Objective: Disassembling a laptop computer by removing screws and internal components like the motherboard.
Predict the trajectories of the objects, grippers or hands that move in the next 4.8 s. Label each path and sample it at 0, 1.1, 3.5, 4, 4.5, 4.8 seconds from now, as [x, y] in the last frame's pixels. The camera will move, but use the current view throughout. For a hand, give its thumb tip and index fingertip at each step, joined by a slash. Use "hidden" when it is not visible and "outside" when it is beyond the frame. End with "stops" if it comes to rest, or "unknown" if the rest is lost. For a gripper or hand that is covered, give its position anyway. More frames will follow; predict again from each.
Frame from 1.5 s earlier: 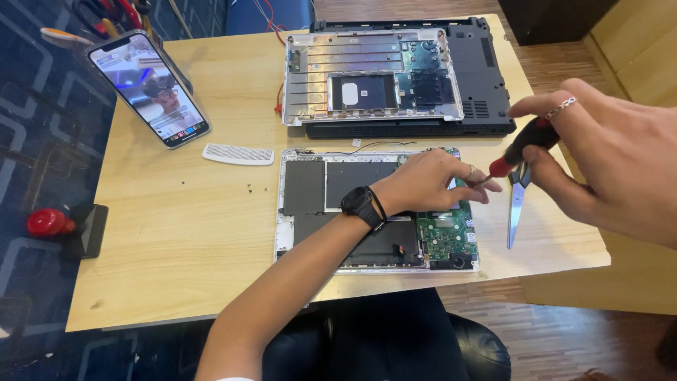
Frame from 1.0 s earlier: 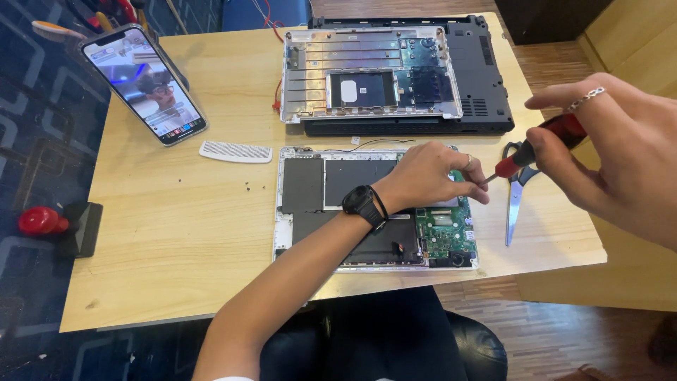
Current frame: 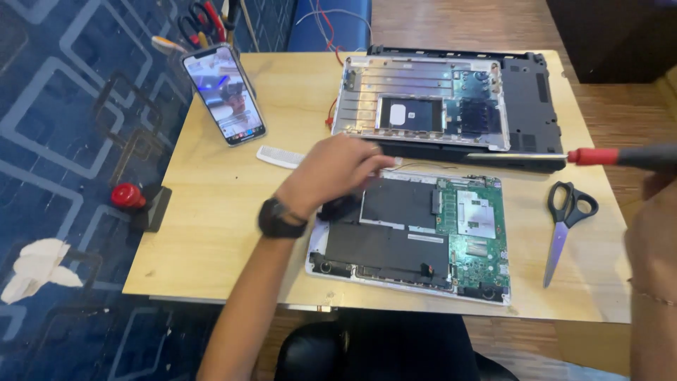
red and black screwdriver: hidden [570, 182] hidden hidden [604, 270] [587, 258]
left hand: [394, 162]/[377, 174] [289, 195]/[282, 205] [377, 229]/[386, 222] [377, 227]/[386, 219] [386, 235]/[391, 227] [529, 278]/[519, 250]

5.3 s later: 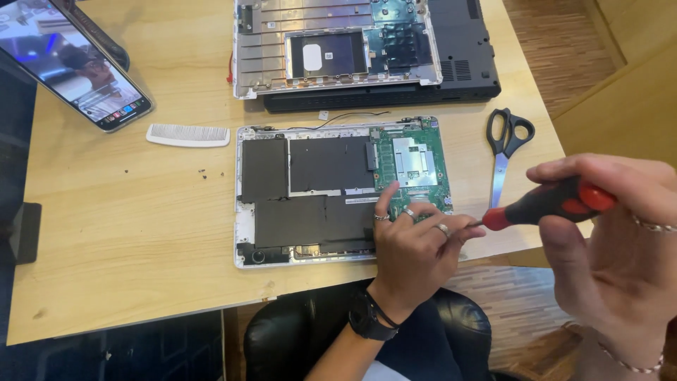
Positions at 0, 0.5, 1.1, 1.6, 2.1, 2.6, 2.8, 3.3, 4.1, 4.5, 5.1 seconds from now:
red and black screwdriver: [524, 211] [509, 216] [549, 236] [523, 224] [525, 226] [496, 236] [499, 244] [517, 242] [522, 233] [518, 236] [517, 228]
left hand: [483, 229]/[472, 223] [485, 232]/[463, 225] [472, 233]/[468, 229] [466, 232]/[467, 230] [468, 234]/[465, 233] [463, 233]/[465, 230] [461, 234]/[462, 233] [466, 235]/[466, 234] [468, 238]/[470, 229] [472, 241]/[470, 227] [462, 239]/[467, 228]
right hand: [555, 221]/[592, 164] [548, 205]/[548, 165] [508, 228]/[541, 155] [471, 226]/[560, 206] [486, 226]/[520, 191] [501, 239]/[495, 190] [472, 258]/[520, 223] [505, 253]/[505, 206] [537, 244]/[515, 197] [518, 239]/[517, 187] [506, 232]/[501, 152]

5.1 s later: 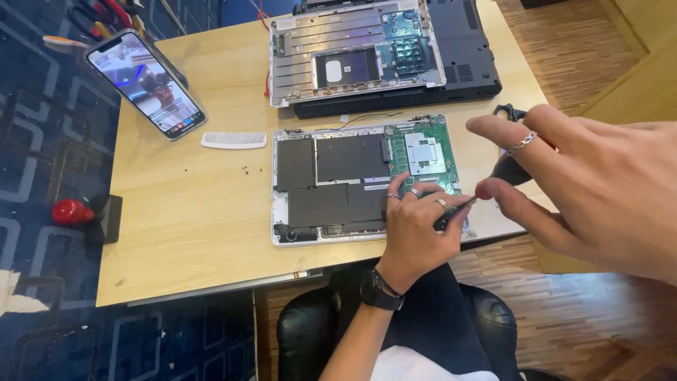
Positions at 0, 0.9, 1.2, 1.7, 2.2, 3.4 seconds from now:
red and black screwdriver: [497, 181] [497, 189] [498, 199] [493, 181] [488, 186] [493, 190]
left hand: [466, 212]/[470, 201] [476, 215]/[471, 200] [466, 211]/[470, 206] [450, 197]/[456, 194] [439, 195]/[452, 194] [464, 207]/[460, 196]
right hand: [489, 185]/[480, 122] [519, 178]/[478, 136] [483, 195]/[495, 140] [522, 174]/[504, 123] [491, 168]/[508, 141] [501, 176]/[500, 151]

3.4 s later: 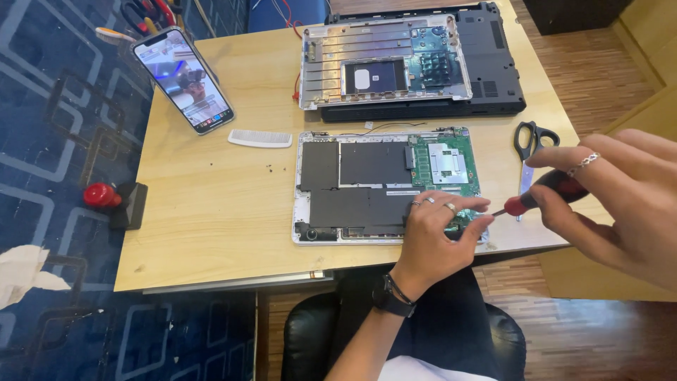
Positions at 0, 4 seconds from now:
red and black screwdriver: [527, 201] [641, 234]
left hand: [490, 219]/[486, 208] [291, 187]/[292, 179]
right hand: [536, 188]/[537, 164] [667, 197]/[653, 179]

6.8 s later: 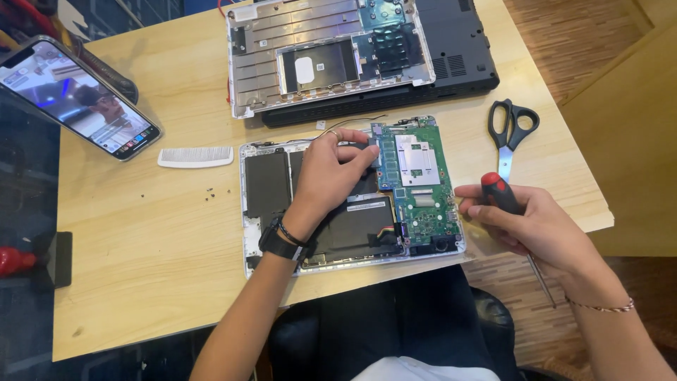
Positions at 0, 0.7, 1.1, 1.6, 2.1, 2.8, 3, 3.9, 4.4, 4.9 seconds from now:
red and black screwdriver: [512, 217] [511, 213] [517, 211] [508, 213] [485, 204] [444, 207] [442, 204] stops
green motherboard: [418, 178] [412, 164] [405, 151] [415, 165] [411, 162] [405, 156] [403, 153] stops
left hand: [375, 148]/[367, 146] [366, 140]/[360, 136] [356, 135]/[350, 128] [367, 140]/[362, 135] [364, 142]/[360, 135] [360, 144]/[355, 140] [357, 145]/[351, 137] [357, 143]/[354, 141] [356, 143]/[353, 141] [355, 140]/[350, 135]
right hand: [469, 209]/[455, 199] [470, 207]/[456, 197] [476, 201]/[462, 191] [464, 204]/[462, 203] [443, 195]/[456, 186] [413, 189]/[435, 185] [412, 185]/[436, 182] [415, 186]/[442, 193] [416, 190]/[440, 193] [416, 191]/[440, 177]

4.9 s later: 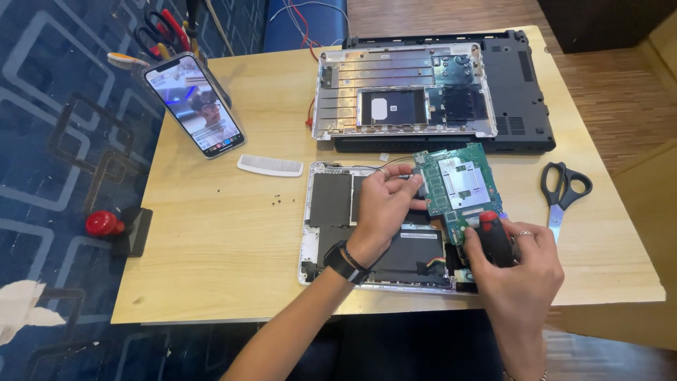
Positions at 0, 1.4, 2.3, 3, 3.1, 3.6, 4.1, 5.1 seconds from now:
red and black screwdriver: [497, 243] [654, 238] [561, 155] [508, 148] [507, 147] [512, 150] [478, 143] [566, 259]
green motherboard: [461, 193] [614, 125] [532, 82] [460, 82] [460, 81] [466, 83] [422, 79] [426, 96]
left hand: [420, 177]/[414, 172] [423, 162]/[427, 160] [416, 159]/[420, 158] [375, 157]/[340, 152] [375, 157]/[339, 150] [366, 148]/[347, 138] [371, 149]/[365, 136] [442, 289]/[446, 258]
right hand: [473, 232]/[497, 223] [647, 175]/[656, 192] [555, 99]/[567, 113] [491, 98]/[494, 105] [490, 98]/[491, 106] [494, 99]/[495, 106] [451, 98]/[452, 107] [548, 247]/[545, 231]

